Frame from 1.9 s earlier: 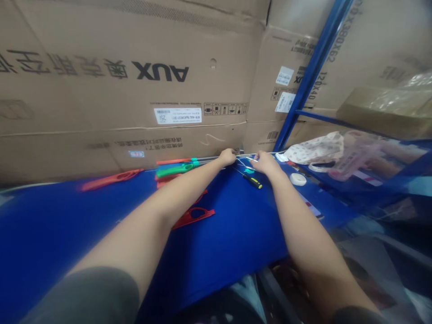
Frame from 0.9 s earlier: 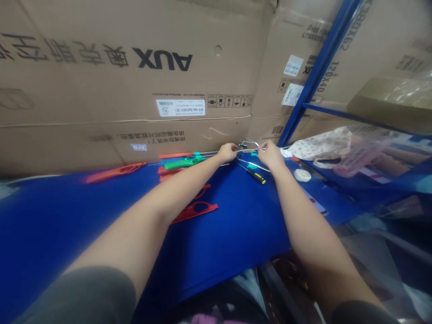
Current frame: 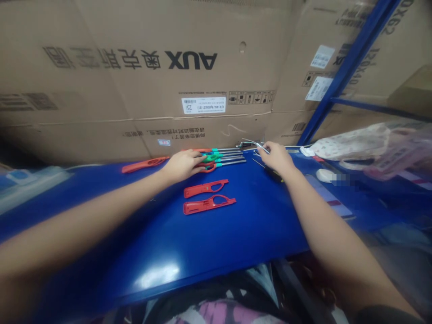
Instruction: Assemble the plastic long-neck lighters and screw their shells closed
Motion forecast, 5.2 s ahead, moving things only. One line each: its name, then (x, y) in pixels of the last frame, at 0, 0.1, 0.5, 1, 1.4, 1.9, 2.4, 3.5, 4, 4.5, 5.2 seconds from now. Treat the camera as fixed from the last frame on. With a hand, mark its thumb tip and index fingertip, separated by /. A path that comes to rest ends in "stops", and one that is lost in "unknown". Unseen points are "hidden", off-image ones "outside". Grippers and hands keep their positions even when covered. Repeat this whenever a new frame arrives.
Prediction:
metal tube with teal tip and wires: (262, 148) (262, 151) (252, 157) (250, 156) (249, 156) (238, 168) (233, 180) (230, 197) (227, 203) stops
left hand: (205, 168)/(207, 161) (203, 167)/(205, 162) (202, 168)/(204, 161) (206, 174)/(210, 165) (206, 173)/(211, 163) (203, 210)/(212, 202) (194, 214)/(205, 208) (197, 205)/(202, 199) (198, 205)/(201, 202) (199, 206)/(204, 203) (198, 204)/(201, 202)
right hand: (259, 149)/(261, 153) (256, 151)/(259, 154) (246, 158)/(250, 161) (245, 159)/(249, 162) (246, 157)/(248, 160) (233, 167)/(233, 172) (232, 179)/(233, 186) (228, 201)/(229, 200) (231, 203)/(229, 204) (233, 203)/(232, 205) (228, 202)/(227, 204)

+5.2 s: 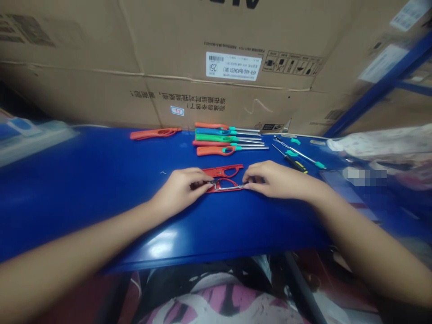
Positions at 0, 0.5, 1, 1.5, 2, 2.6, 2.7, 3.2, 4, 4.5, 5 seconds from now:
metal tube with teal tip and wires: (244, 186) (241, 188) (237, 190) (238, 191) (237, 192) (237, 193) (237, 193) (238, 191) (237, 193) (234, 193) (232, 193)
left hand: (213, 184)/(215, 183) (212, 185)/(214, 185) (211, 185)/(213, 185) (211, 186)/(213, 187) (210, 187)/(213, 191) (204, 195)/(216, 186) (205, 195)/(217, 184) (211, 199)/(221, 186) (210, 198)/(222, 197) (207, 198)/(221, 197) (204, 199)/(220, 196)
right hand: (245, 186)/(243, 188) (241, 188)/(241, 190) (233, 191)/(234, 190) (236, 194)/(235, 193) (236, 195)/(236, 194) (240, 201)/(237, 200) (237, 201)/(239, 202) (233, 188)/(235, 192) (234, 200)/(239, 202) (233, 195)/(231, 196) (233, 195)/(230, 196)

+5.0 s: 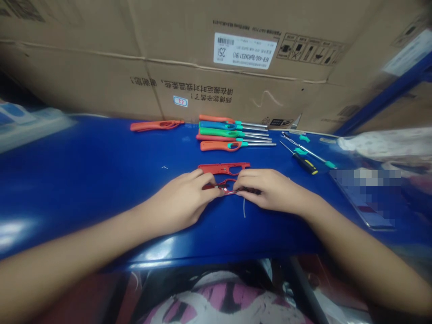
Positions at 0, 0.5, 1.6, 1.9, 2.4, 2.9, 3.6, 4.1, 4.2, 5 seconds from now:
metal tube with teal tip and wires: (239, 192) (240, 190) (243, 188) (242, 188) (243, 187) (244, 187) (246, 187) (254, 185) (263, 184) (263, 184)
left hand: (208, 197)/(225, 194) (210, 197)/(228, 194) (210, 196)/(229, 191) (209, 196)/(232, 190) (214, 195)/(227, 188) (215, 194)/(225, 186) (216, 193)/(224, 186) (214, 191)/(222, 182) stops
right hand: (239, 194)/(236, 195) (241, 193)/(236, 194) (243, 190)/(237, 192) (243, 191)/(239, 192) (243, 191)/(240, 193) (243, 192)/(240, 194) (243, 189)/(237, 189) (242, 182)/(235, 183) (251, 167)/(243, 168) (307, 157)/(303, 153)

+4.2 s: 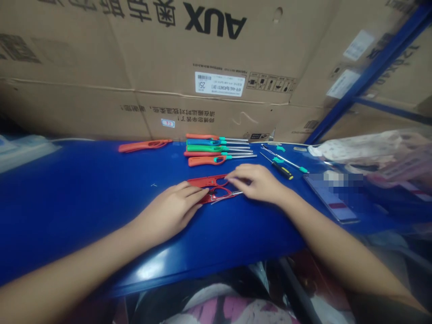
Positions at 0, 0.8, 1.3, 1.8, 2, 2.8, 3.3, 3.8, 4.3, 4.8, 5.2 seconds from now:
red lighter shell half: (208, 196) (210, 196) (211, 195) (210, 196) (208, 198) (206, 202) (204, 204) (204, 205) (204, 204) (207, 203) (208, 201)
teal plastic trigger: (277, 160) (277, 161) (244, 172) (237, 175) (227, 186) (217, 198) (216, 200) (215, 200) (215, 200) stops
left hand: (202, 203)/(210, 194) (202, 203)/(210, 196) (201, 203)/(211, 196) (204, 202)/(210, 195) (204, 203)/(211, 196) (206, 207)/(212, 199) (206, 208)/(210, 201) (205, 209)/(209, 200) (205, 208)/(210, 201) (204, 208)/(219, 199) (199, 211)/(217, 201)
right hand: (234, 179)/(228, 180) (284, 165)/(280, 162) (252, 175)/(251, 175) (243, 177)/(243, 180) (233, 187)/(233, 188) (225, 200)/(226, 203) (225, 200)/(226, 204) (224, 200)/(226, 205) (226, 201)/(226, 206) (226, 203)/(225, 207) (231, 203)/(227, 203)

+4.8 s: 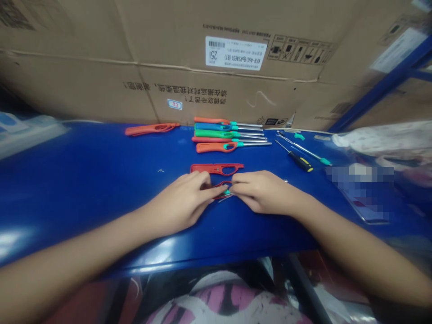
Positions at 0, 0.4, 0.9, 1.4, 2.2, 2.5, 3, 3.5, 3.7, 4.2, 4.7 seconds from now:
metal tube with teal tip and wires: hidden (246, 189) (245, 189) (243, 189) (246, 189) (245, 189) (245, 190) (242, 188) (243, 188) (242, 189) (237, 188)
left hand: (212, 197)/(229, 188) (206, 199)/(227, 190) (206, 199)/(226, 190) (207, 200)/(226, 191) (212, 195)/(219, 195) (213, 195)/(220, 195) (212, 196)/(221, 194) (208, 195)/(226, 194) (208, 195)/(228, 195) (212, 195)/(224, 189) (205, 198)/(227, 191)

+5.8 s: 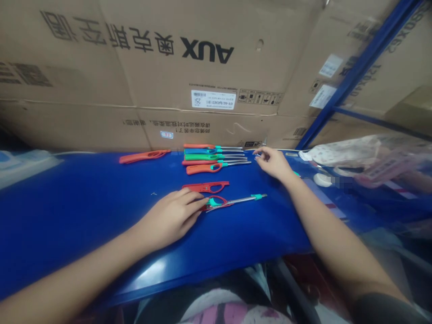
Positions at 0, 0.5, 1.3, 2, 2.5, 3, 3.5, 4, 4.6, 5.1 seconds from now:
clear lighter gas tank: hidden (280, 145) (251, 149) (205, 194) (199, 199) (201, 207) (197, 202) stops
left hand: (199, 211)/(209, 205) (198, 210)/(206, 206) (202, 199)/(206, 183) (199, 201)/(203, 198) (200, 203)/(200, 201) (202, 211)/(205, 209) (202, 207)/(200, 205) stops
right hand: (258, 160)/(253, 156) (274, 151)/(275, 145) (245, 151)/(243, 148) (212, 197)/(210, 189) (213, 199)/(210, 195) (211, 206)/(208, 205) (217, 211)/(211, 200) (218, 208)/(217, 208) (220, 206)/(218, 208) (214, 203)/(217, 202)

